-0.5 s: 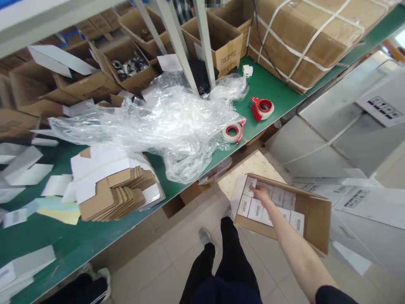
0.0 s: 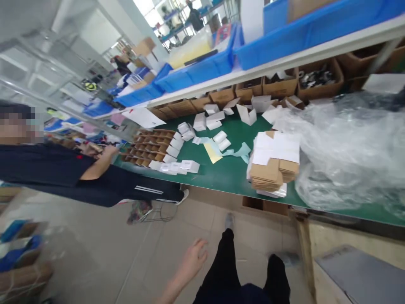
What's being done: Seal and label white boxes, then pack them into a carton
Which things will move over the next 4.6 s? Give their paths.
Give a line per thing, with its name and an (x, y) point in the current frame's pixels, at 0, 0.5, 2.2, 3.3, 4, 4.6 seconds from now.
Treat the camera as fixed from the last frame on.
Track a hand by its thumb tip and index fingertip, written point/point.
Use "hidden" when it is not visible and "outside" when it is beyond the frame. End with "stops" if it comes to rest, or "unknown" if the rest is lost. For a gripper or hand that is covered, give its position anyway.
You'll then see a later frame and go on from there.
small white box: (190, 166) (190, 166) outside outside stops
small white box: (178, 168) (178, 168) hidden outside outside hidden
small white box: (166, 169) (166, 169) hidden (300, 267) outside outside
left hand: (206, 249)/(208, 242) (165, 173)/(165, 164) unknown

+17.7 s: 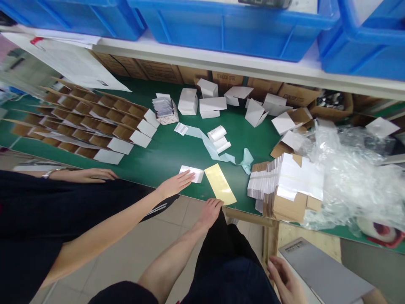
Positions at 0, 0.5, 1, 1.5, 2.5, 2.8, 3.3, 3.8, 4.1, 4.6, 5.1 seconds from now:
yellow sticker sheet: (220, 184) (240, 258) outside outside outside outside outside (182, 283) (206, 248) (237, 159) (237, 159)
left hand: (226, 206)/(225, 203) outside outside outside unknown
right hand: (270, 265)/(268, 261) (270, 301)/(258, 259) unknown

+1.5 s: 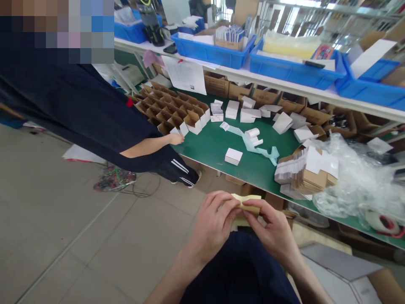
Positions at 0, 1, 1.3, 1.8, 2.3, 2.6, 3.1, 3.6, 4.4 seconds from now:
yellow sticker sheet: (246, 208) (214, 215) (219, 220) (232, 205) (248, 196) (254, 193) (265, 152) stops
left hand: (238, 211)/(242, 203) (188, 226)/(191, 216) (195, 226)/(198, 218) (221, 206)/(229, 201) (248, 179)/(257, 173) (253, 173)/(257, 168) (233, 158)/(234, 150) (227, 158)/(229, 153) (229, 156)/(230, 156)
right hand: (247, 213)/(244, 205) (202, 232)/(195, 226) (207, 229)/(206, 217) (233, 207)/(230, 198) (263, 173)/(257, 171) (279, 163)/(275, 163) (272, 151)/(282, 150) (235, 159)/(233, 156) (233, 159)/(232, 157)

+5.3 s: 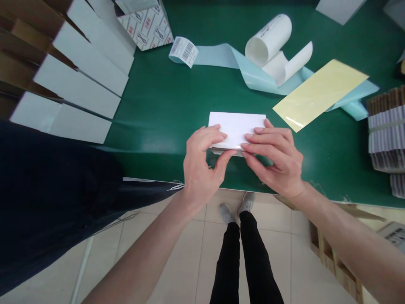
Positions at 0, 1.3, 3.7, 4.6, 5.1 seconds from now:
small white box: (237, 133) (239, 127) hidden (381, 122) outside
light blue barcode label strip: (261, 79) (261, 79) (261, 79) (261, 79) (241, 54)
left hand: (235, 152)/(229, 143) (227, 156)/(244, 146) outside (160, 54)/(157, 67) outside
right hand: (247, 156)/(244, 147) (259, 158)/(243, 147) unknown

